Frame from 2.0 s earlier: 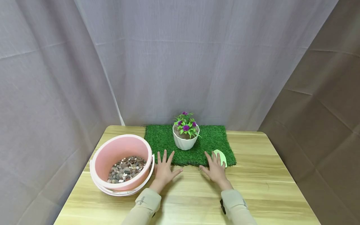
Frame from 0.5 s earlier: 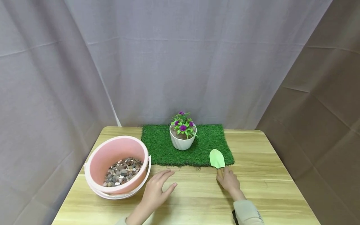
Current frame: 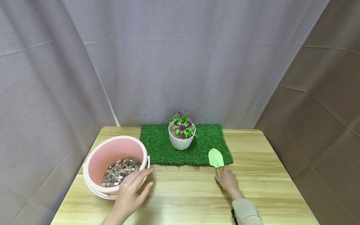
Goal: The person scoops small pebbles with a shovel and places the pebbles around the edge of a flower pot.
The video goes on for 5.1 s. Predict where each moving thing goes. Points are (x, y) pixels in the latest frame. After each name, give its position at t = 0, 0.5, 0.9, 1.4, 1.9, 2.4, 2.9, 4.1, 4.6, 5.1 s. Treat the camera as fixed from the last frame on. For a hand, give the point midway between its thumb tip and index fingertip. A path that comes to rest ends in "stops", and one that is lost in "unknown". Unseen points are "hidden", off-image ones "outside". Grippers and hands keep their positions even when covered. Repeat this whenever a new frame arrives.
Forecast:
pink bucket with pebbles: (116, 167) (116, 167) (116, 167) (116, 167) (118, 167) (118, 167) (126, 168) (155, 170) (166, 171) (177, 173)
left hand: (159, 175) (114, 164) (94, 156) (96, 155) (98, 157) (99, 157) (107, 156) (140, 151) (154, 148) (166, 146)

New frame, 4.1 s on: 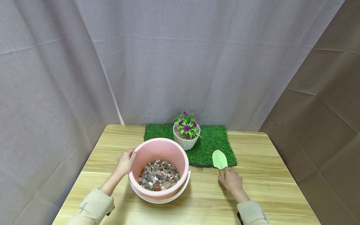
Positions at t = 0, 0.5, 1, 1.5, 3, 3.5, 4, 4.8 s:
pink bucket with pebbles: (159, 170) (170, 171) (181, 173) (185, 175) stops
green shovel with wooden handle: (220, 162) (220, 162) (220, 162) (220, 162) (220, 162) (221, 162) (222, 161) (223, 149)
left hand: (145, 150) (158, 147) (171, 146) (179, 146) (166, 161) stops
right hand: (227, 173) (227, 174) (227, 173) (228, 174) (227, 172) (227, 173) (233, 169) (236, 159)

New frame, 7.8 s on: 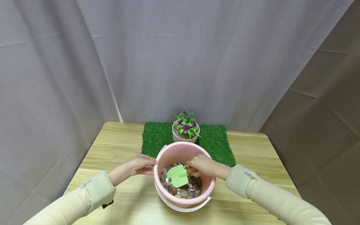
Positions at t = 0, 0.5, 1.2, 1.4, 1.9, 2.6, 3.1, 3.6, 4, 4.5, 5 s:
green shovel with wooden handle: (181, 175) (178, 177) (180, 173) (180, 171) (186, 161) (201, 147) (211, 139) (215, 133) (211, 133) (215, 133) (208, 131)
small scoop of brown pebbles: hidden hidden (168, 180) (168, 176) (174, 165) (188, 149) (199, 137) (204, 131) (201, 130) (205, 131) (199, 131)
right hand: (198, 172) (197, 173) (202, 171) (203, 168) (208, 160) (221, 149) (229, 143) (233, 138) (229, 138) (231, 138) (224, 134)

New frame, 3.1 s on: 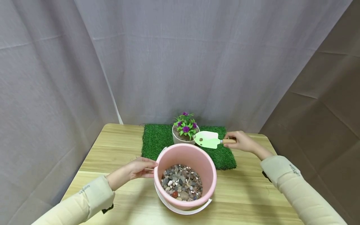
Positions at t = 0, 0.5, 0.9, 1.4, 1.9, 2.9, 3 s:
green shovel with wooden handle: (211, 140) (215, 134) (211, 134) (215, 134) (208, 133) (213, 124) (211, 123)
small scoop of brown pebbles: (199, 139) (204, 133) (201, 132) (205, 133) (199, 133) hidden hidden
right hand: (230, 144) (233, 139) (229, 139) (231, 139) (224, 135) (231, 127) (230, 127)

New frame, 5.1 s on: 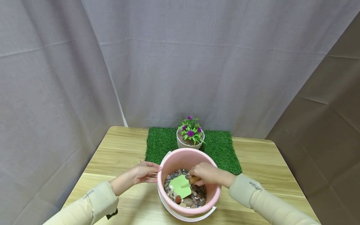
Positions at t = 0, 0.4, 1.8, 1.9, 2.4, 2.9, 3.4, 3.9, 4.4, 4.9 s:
green shovel with wooden handle: (183, 185) (182, 182) (183, 175) (183, 175) (187, 165) (202, 149) (218, 139) (218, 138) (215, 137) (217, 131)
small scoop of pale pebbles: hidden hidden (170, 180) (170, 179) (174, 168) (189, 149) (206, 138) (208, 136) hidden hidden
right hand: (200, 181) (201, 178) (204, 172) (205, 171) (209, 163) (222, 151) (237, 144) (237, 143) (233, 140) (237, 135)

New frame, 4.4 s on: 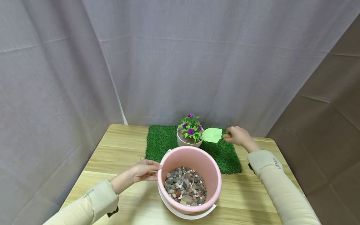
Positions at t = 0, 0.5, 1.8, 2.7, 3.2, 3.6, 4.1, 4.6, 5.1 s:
green shovel with wooden handle: (215, 135) (217, 130) (193, 183) (182, 184) (183, 180) (183, 176) (182, 171) (186, 175) (182, 182)
right hand: (233, 138) (238, 134) (210, 176) (201, 179) (203, 175) (204, 172) (204, 169) (206, 170) (200, 177)

